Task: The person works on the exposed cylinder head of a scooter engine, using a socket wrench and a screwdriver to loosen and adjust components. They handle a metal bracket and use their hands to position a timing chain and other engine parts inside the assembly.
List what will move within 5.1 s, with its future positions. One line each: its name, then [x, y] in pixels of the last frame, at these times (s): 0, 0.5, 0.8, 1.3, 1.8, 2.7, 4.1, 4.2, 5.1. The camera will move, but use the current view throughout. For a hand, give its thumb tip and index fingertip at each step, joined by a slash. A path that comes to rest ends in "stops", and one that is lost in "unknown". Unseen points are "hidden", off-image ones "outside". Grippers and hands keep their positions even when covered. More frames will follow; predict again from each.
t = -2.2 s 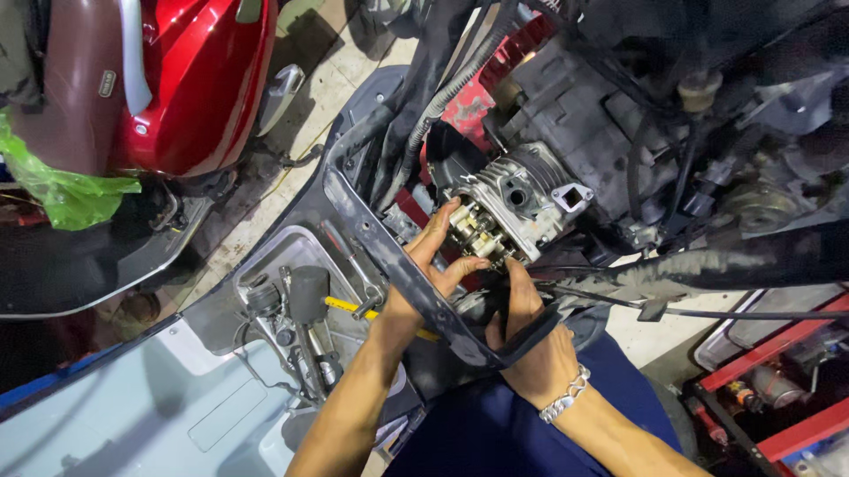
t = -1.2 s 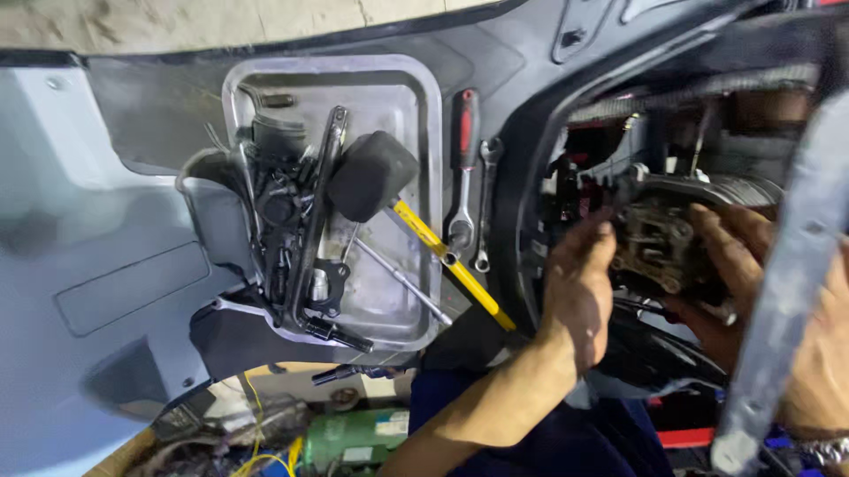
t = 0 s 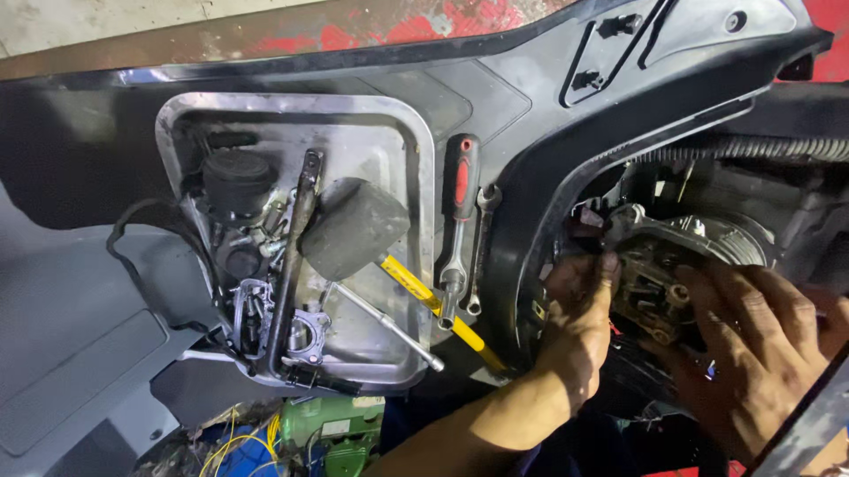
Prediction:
rubber mallet with yellow handle: [395, 269] [395, 269] [395, 269] [395, 269] [366, 440] [347, 465] outside stops
long dark steel socket wrench bar: [293, 258] [293, 258] [293, 258] [293, 258] [293, 258] [256, 263] [474, 386] [475, 382] [495, 411]
metal rocker arm bracket: [650, 298] [640, 293] [640, 323] [615, 461] stops
left hand: [610, 267]/[601, 277] [602, 260]/[605, 263] [580, 298]/[586, 278] [335, 359]/[284, 346] [322, 446]/[268, 446] [234, 388]/[216, 361] outside/[422, 464] outside/[424, 461] outside
right hand: [673, 358]/[694, 272] [652, 344]/[681, 271] [639, 376]/[686, 298] outside [405, 455]/[422, 432] outside/[399, 457] [472, 416]/[480, 405] [473, 411]/[486, 403] [491, 450]/[508, 443]

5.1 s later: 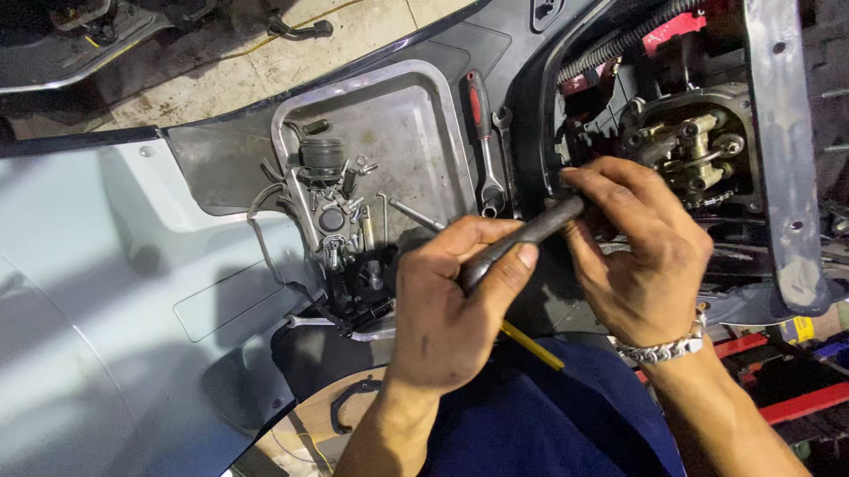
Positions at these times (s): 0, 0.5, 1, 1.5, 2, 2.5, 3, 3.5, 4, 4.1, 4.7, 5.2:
long dark steel socket wrench bar: [568, 211] [577, 202] [567, 218] [574, 212] [576, 251] [594, 252] [553, 255] [560, 240] [545, 229] [552, 219] [410, 218] [360, 191]
left hand: [527, 244]/[526, 231] [544, 239]/[542, 227] [529, 256]/[524, 240] [534, 247]/[532, 232] [540, 292]/[529, 270] [557, 290]/[551, 271] [530, 295]/[519, 278] [532, 282]/[522, 265] [522, 262]/[513, 248] [524, 252]/[514, 241] [391, 292]/[386, 272] [423, 246]/[407, 223]
right hand: [569, 214]/[572, 172] [585, 200]/[589, 154] [566, 213]/[569, 173] [579, 210]/[584, 166] [576, 250]/[582, 206] [598, 246]/[603, 204] [559, 253]/[561, 214] [564, 245]/[568, 207] [551, 228]/[554, 190] [554, 219]/[559, 183] [528, 271]/[546, 225] [623, 284]/[639, 252]

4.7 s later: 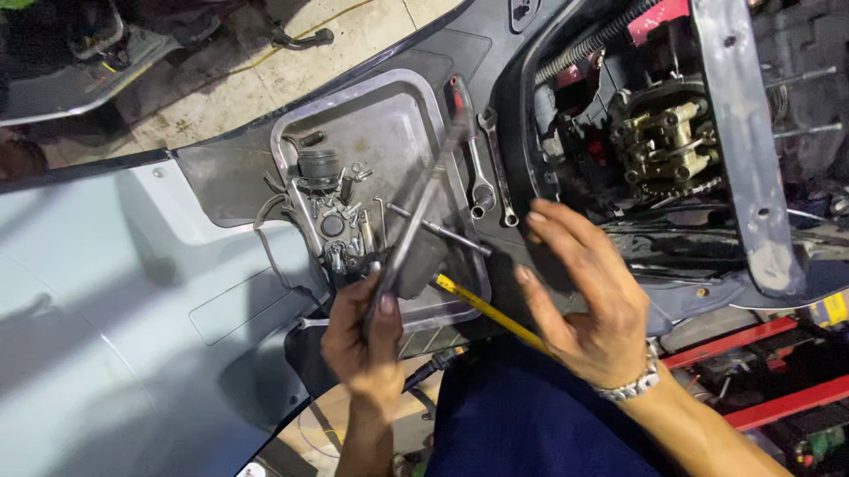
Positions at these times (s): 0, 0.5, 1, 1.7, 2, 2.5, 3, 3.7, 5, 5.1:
long dark steel socket wrench bar: [417, 219] [358, 199] [369, 211] stops
metal rocker arm bracket: [663, 146] [663, 146] [681, 110] [706, 126] [711, 132] [706, 127] [672, 124] [666, 159] [646, 240] [642, 247]
timing chain on cam sprocket: [679, 191] [679, 191] hidden hidden hidden hidden hidden [683, 201] [715, 180] [717, 182]
left hand: [396, 295]/[391, 276] [421, 249]/[403, 228] [724, 118]/[677, 115] [719, 110]/[657, 124] [707, 118]/[634, 133] [712, 119]/[652, 115] [707, 131]/[637, 112] [689, 142]/[641, 136] [597, 224]/[641, 185] [599, 234]/[642, 189]
right hand: [525, 267]/[537, 220] [631, 271]/[644, 238] [654, 267]/[650, 229] [645, 343]/[624, 326] [642, 346]/[618, 324] [638, 317]/[609, 298] [630, 306]/[609, 280] [640, 277]/[618, 243] [664, 294]/[708, 199] [662, 293]/[701, 204]

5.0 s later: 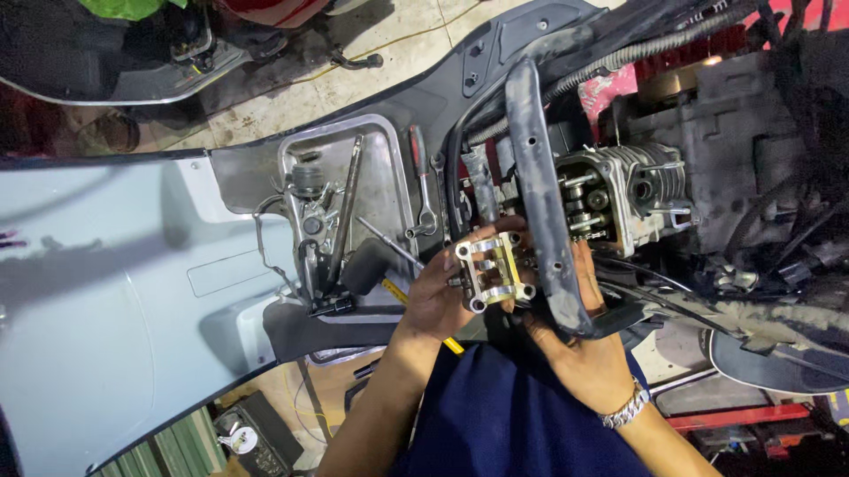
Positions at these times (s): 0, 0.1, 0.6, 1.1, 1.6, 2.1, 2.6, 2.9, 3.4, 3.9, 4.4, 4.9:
metal rocker arm bracket: [494, 272] [490, 277] [487, 284] [489, 280] [506, 257] [539, 224] [547, 217] [547, 218] [538, 218] [537, 220] stops
left hand: [445, 252]/[509, 228] [442, 260]/[512, 232] [449, 275]/[508, 234] [472, 275]/[499, 231] [512, 244]/[520, 219] [542, 212]/[534, 215] [559, 211]/[525, 183] [558, 207]/[527, 187] [548, 207]/[518, 187] [545, 207]/[521, 187] [538, 206]/[510, 187] [536, 208]/[512, 186]
right hand: [529, 322]/[573, 249] [530, 321]/[565, 252] [528, 310]/[578, 245] [523, 310]/[559, 253] [523, 310]/[564, 246] [526, 315]/[582, 244] [526, 318]/[585, 243] [526, 319]/[585, 244] [529, 315]/[582, 241] [534, 314]/[586, 241] [534, 310]/[587, 244] [531, 313]/[599, 240]

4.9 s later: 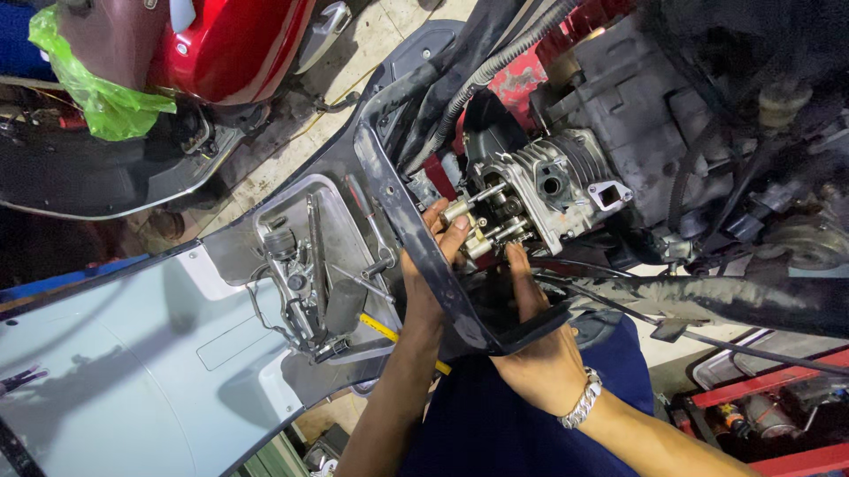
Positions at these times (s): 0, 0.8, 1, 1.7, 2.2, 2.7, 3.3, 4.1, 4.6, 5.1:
metal rocker arm bracket: [468, 229] [477, 228] [479, 229] [494, 223] [496, 219] [490, 224] [488, 218] [491, 217] [488, 219] [496, 197]
left hand: [462, 223]/[448, 202] [472, 222]/[453, 203] [474, 221]/[454, 203] [487, 215]/[468, 196] [473, 220]/[453, 203] [473, 237]/[466, 228] [459, 221]/[456, 210] [475, 196]/[482, 186] [471, 227]/[465, 201] [477, 237]/[455, 181]
right hand: [475, 332]/[520, 243] [477, 332]/[504, 259] [475, 332]/[498, 267] [473, 336]/[497, 271] [492, 349]/[503, 268] [494, 344]/[499, 263] [491, 337]/[502, 255] [482, 357]/[487, 258] [481, 363]/[480, 257] [494, 318]/[493, 257]

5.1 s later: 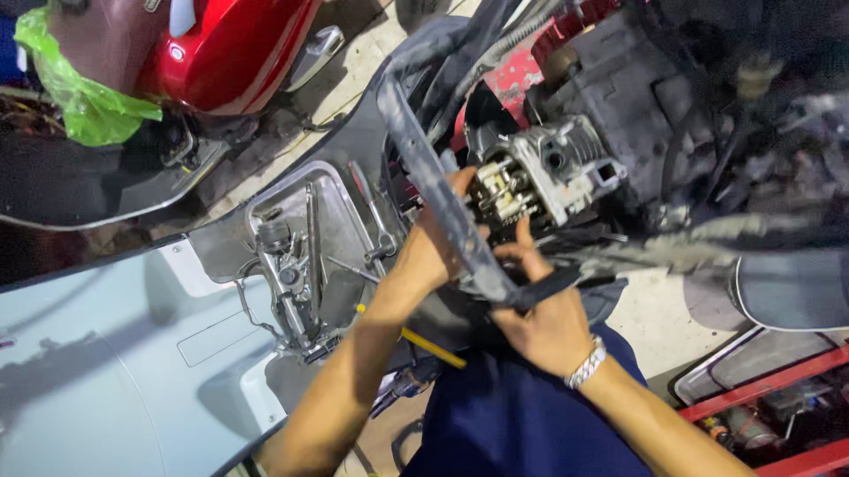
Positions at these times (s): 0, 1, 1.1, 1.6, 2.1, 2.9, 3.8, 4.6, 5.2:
metal rocker arm bracket: [499, 192] [527, 182] [526, 183] [520, 182] [525, 181] [536, 172] [522, 186] stops
timing chain on cam sprocket: [517, 221] [531, 239] [534, 236] [534, 219] [535, 219] [536, 222] [518, 226] stops
left hand: [479, 232]/[459, 176] [515, 209]/[508, 159] [513, 207]/[504, 154] [520, 207]/[503, 159] [521, 203]/[501, 158] [527, 186]/[509, 149] [500, 163]/[502, 148] [501, 180]/[508, 161] [497, 175]/[507, 157]
right hand: [499, 310]/[499, 245] [529, 282]/[534, 238] [532, 281]/[539, 235] [530, 273]/[544, 224] [532, 273]/[545, 223] [527, 262]/[551, 213] [516, 221]/[551, 219] stops

